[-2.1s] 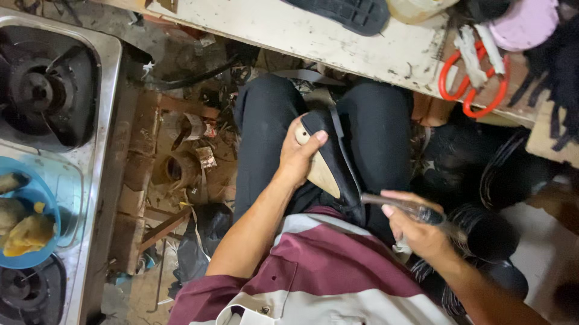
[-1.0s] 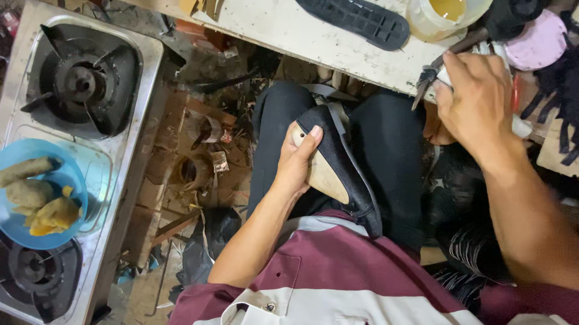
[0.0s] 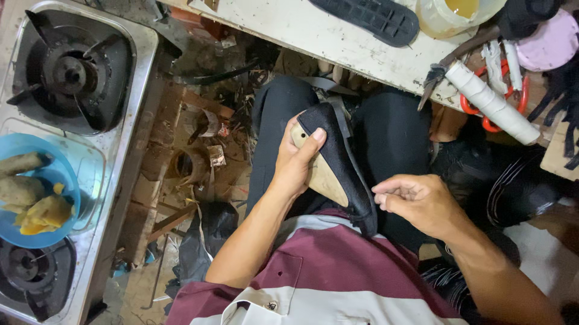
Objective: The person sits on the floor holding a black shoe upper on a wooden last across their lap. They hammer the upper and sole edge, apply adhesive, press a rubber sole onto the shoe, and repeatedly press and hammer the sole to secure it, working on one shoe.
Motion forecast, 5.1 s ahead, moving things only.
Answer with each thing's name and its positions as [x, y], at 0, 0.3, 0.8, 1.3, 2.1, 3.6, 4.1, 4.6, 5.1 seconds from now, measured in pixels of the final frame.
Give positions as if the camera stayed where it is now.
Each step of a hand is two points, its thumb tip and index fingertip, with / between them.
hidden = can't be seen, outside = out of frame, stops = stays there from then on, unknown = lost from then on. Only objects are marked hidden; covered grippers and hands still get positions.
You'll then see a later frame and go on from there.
black shoe with bow on wooden last: [335, 166] [345, 177] [348, 181] [364, 172] [335, 159] [357, 158] [363, 160] [358, 151] [567, 18]
left hand: [320, 133]/[313, 112] [338, 147]/[332, 120] [351, 155]/[342, 124] [362, 199]/[373, 164] [322, 157]/[304, 119] [320, 145]/[318, 109] [319, 137]/[323, 109] [314, 127]/[321, 107] [315, 120]/[315, 101]
right hand: [382, 200]/[376, 192] [382, 169]/[382, 153] [376, 156]/[378, 137] [384, 198]/[388, 138] [386, 186]/[379, 170] [371, 210]/[387, 165] [380, 211]/[382, 163] [369, 206]/[381, 158] [520, 112]/outside

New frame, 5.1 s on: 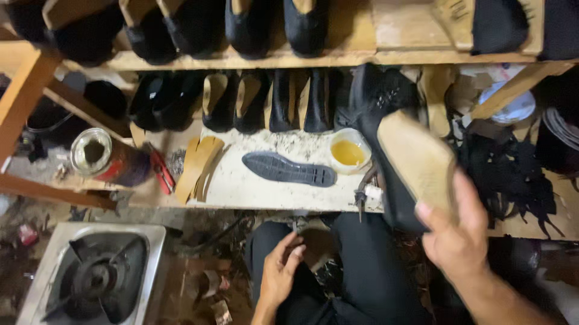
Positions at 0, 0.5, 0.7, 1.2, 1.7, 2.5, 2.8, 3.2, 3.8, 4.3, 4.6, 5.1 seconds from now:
black shoe with bow on wooden last: [405, 153] [398, 8] [380, 19] hidden hidden hidden hidden hidden hidden hidden hidden hidden
black ribbon bow: hidden hidden hidden hidden [441, 170] [376, 244] [358, 258] [359, 256] [362, 267] stops
left hand: [299, 249]/[294, 233] [299, 249]/[298, 236] [299, 249]/[298, 236] [293, 254]/[294, 242] [297, 257]/[296, 245] [358, 261]/[360, 244] [350, 254]/[354, 255] [351, 255]/[356, 254] [349, 258]/[355, 259] [353, 261]/[357, 261] [354, 262]/[358, 263] [347, 263]/[351, 262]
right hand: [420, 207]/[438, 165] outside outside [427, 168]/[430, 154] [447, 179]/[453, 161] [388, 253]/[384, 236] [369, 262]/[365, 254] [367, 255]/[368, 245] [372, 263]/[368, 260] [374, 264]/[371, 260] [376, 266]/[373, 263] [376, 263]/[370, 246]

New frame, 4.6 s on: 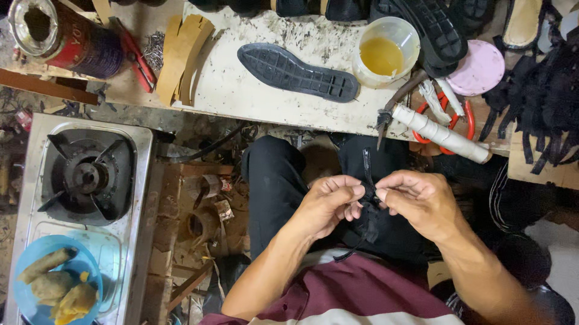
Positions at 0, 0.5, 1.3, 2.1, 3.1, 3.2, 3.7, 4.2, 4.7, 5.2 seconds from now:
black ribbon bow: [369, 197] [366, 197] [367, 194] [366, 195] [465, 144] [508, 119] [513, 90] [513, 90] hidden hidden
left hand: [359, 189]/[363, 190] [351, 189]/[356, 188] [363, 204]/[361, 201] [361, 200]/[355, 204] [285, 162]/[288, 159] [280, 164]/[284, 161] [302, 172]/[305, 163] unknown
right hand: [382, 194]/[378, 191] [382, 193]/[380, 174] [381, 194]/[381, 178] [377, 192]/[374, 177] [477, 159]/[487, 154] [509, 139]/[521, 135] [524, 147]/[522, 128] [542, 126]/[553, 104] [576, 2]/outside outside

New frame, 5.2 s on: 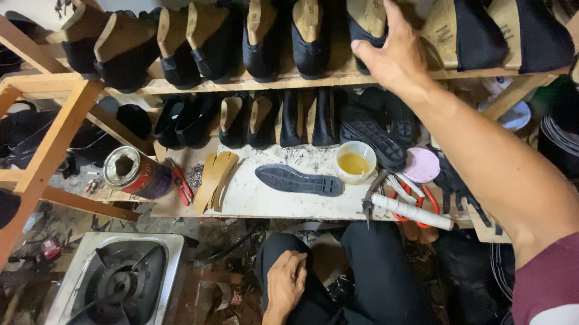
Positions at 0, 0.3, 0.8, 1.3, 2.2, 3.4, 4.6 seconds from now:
black shoe with bow on wooden last: [367, 32] [358, 28] [363, 49] [363, 49] hidden hidden hidden
black shoe upper on wooden last: [461, 38] [461, 38] [450, 34] [475, 104] [357, 304] [346, 300] [347, 298]
left hand: [302, 265]/[304, 257] [304, 264]/[306, 255] [305, 261]/[306, 254] [308, 259]/[306, 250] [371, 313]/[338, 267] [318, 278]/[314, 265] [307, 272]/[327, 257]
right hand: [356, 45]/outside [343, 45]/outside [428, 57]/[454, 16] [543, 127]/[503, 115] [361, 267]/[353, 257] [360, 138]/[373, 119] outside/[398, 304]

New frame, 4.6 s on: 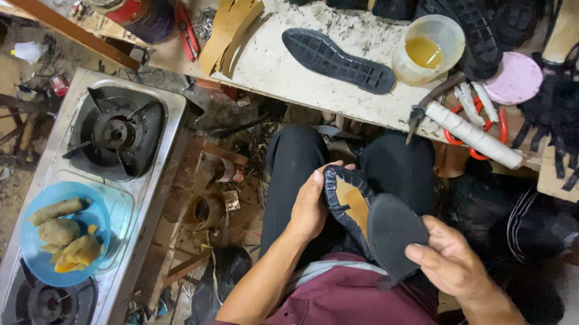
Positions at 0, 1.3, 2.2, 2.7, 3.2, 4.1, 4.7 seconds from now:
black shoe upper on wooden last: [351, 206] [350, 197] [339, 223] [326, 222] [326, 216] [324, 226] [340, 236]
black rubber sole: [396, 237] [368, 231] [338, 252] [318, 244] [329, 242] [321, 249] [326, 253]
left hand: [316, 171]/[341, 162] [343, 203]/[348, 179] [308, 227]/[311, 199] [287, 223]/[294, 203] [298, 219]/[302, 209] [300, 232]/[301, 221] [302, 233]/[293, 222]
right hand: [414, 248]/[401, 225] [378, 234]/[372, 222] [344, 257]/[345, 246] [322, 253]/[329, 246] [333, 242]/[339, 240] [328, 253]/[342, 251] [353, 271]/[362, 269]

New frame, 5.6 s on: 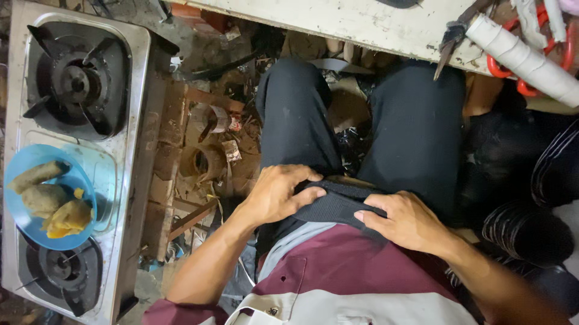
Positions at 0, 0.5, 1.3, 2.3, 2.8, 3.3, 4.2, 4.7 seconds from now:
black shoe upper on wooden last: [344, 190] [364, 126] [366, 106] [367, 100] [372, 120] [361, 139] [317, 175] [312, 195]
black rubber sole: [337, 209] [384, 160] [357, 162] [359, 157] [362, 172] [357, 187] [314, 197] [306, 217]
left hand: [322, 193]/[319, 177] [341, 187]/[335, 165] [350, 147]/[344, 124] [359, 118]/[345, 101] [368, 152]/[364, 113] [363, 163]/[353, 136] [314, 199]/[304, 180] [295, 222]/[291, 199]
right hand: [358, 214]/[369, 214] [409, 150]/[417, 121] [379, 143]/[385, 120] [375, 129]/[382, 112] [381, 154]/[389, 133] [373, 173]/[384, 155] [331, 207]/[337, 191] [332, 228]/[329, 217]

